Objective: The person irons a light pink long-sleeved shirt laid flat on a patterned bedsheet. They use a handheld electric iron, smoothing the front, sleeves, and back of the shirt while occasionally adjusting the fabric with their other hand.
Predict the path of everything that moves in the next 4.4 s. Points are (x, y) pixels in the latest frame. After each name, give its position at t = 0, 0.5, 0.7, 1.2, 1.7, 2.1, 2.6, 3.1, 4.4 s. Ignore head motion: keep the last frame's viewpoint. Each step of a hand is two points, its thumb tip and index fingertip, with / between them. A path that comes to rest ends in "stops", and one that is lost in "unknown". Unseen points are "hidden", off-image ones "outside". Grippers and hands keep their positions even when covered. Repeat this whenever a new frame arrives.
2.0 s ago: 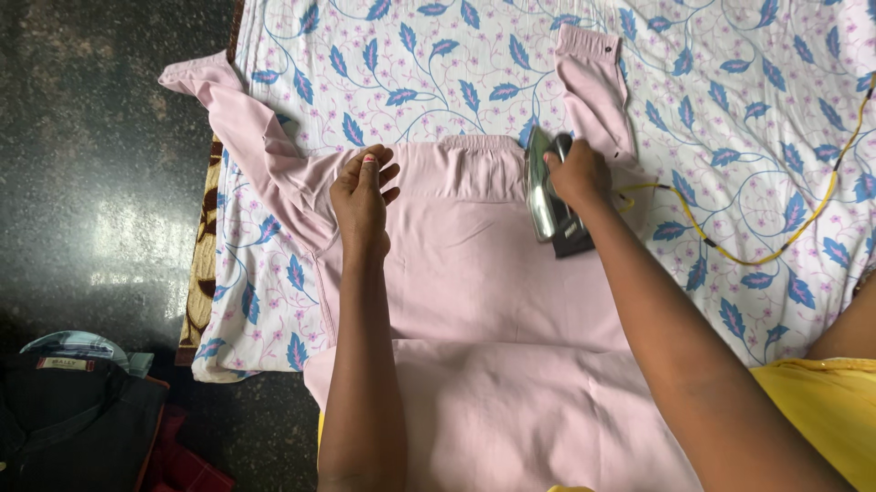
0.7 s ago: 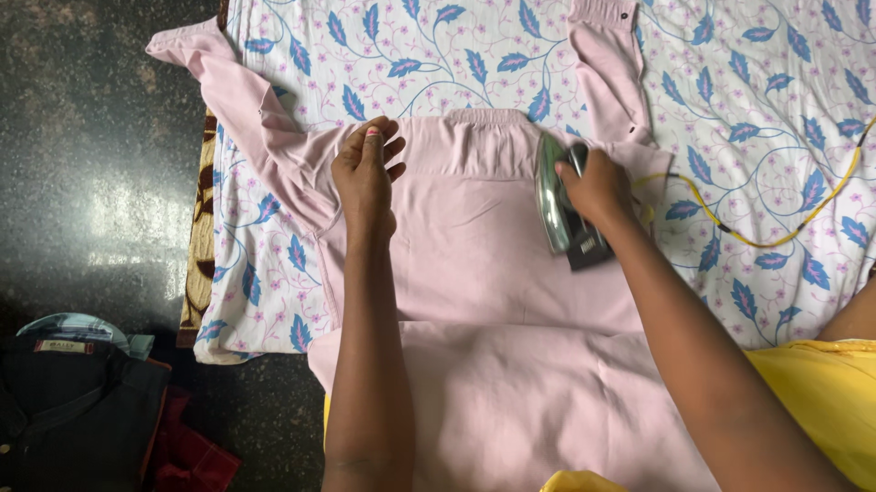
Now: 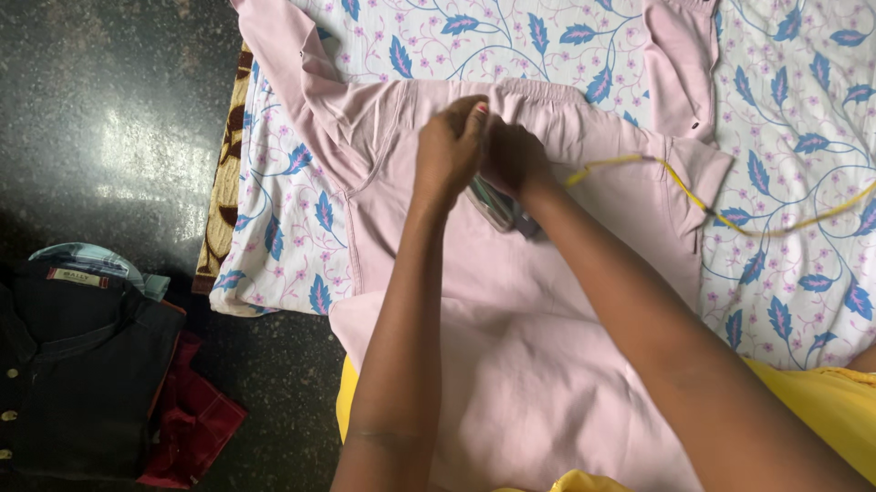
black and silver electric iron: (501, 200) (577, 267) (628, 256) (593, 146) (620, 242) (621, 216) (626, 260) (612, 218) (597, 225)
left hand: (481, 107)/(482, 102) (522, 130)/(516, 122) (570, 190)/(553, 156) (560, 213)/(547, 171) (563, 207)/(553, 167) (563, 206)/(553, 166) (563, 204)/(554, 166) (560, 204)/(549, 167) (547, 184)/(542, 154)
right hand: (473, 146)/(494, 137) (569, 248)/(595, 235) (625, 223)/(657, 227) (594, 104)/(621, 105) (618, 212)/(647, 212) (620, 184)/(649, 185) (620, 228)/(648, 228) (610, 192)/(637, 191) (590, 199)/(618, 194)

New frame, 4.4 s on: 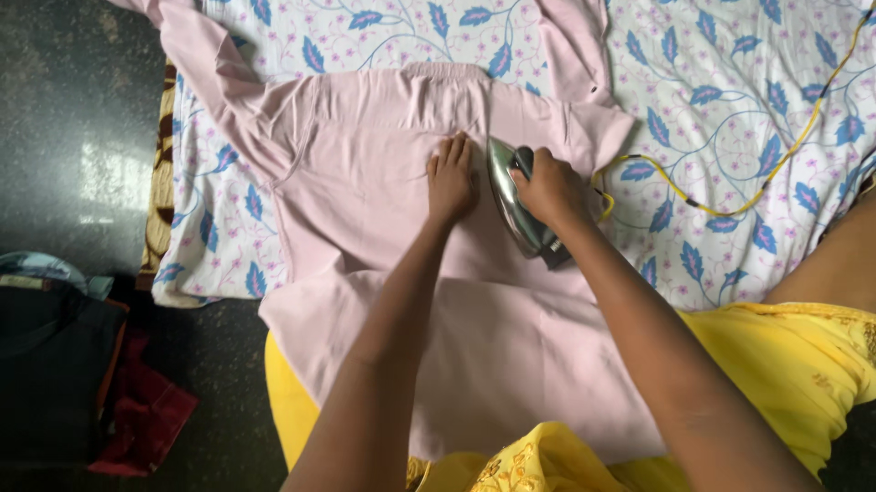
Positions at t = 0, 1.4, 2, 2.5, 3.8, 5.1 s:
black and silver electric iron: (523, 200) (388, 145) (373, 133) (386, 161) (377, 166) (634, 198)
left hand: (475, 167)/(469, 141) (295, 97)/(307, 82) (289, 95)/(300, 78) (295, 98)/(305, 80) (255, 115)/(264, 95) (304, 96)/(316, 82)
right hand: (512, 175)/(538, 168) (371, 115)/(394, 106) (347, 99)/(382, 93) (363, 130)/(391, 123) (349, 133)/(381, 140) (614, 177)/(630, 168)

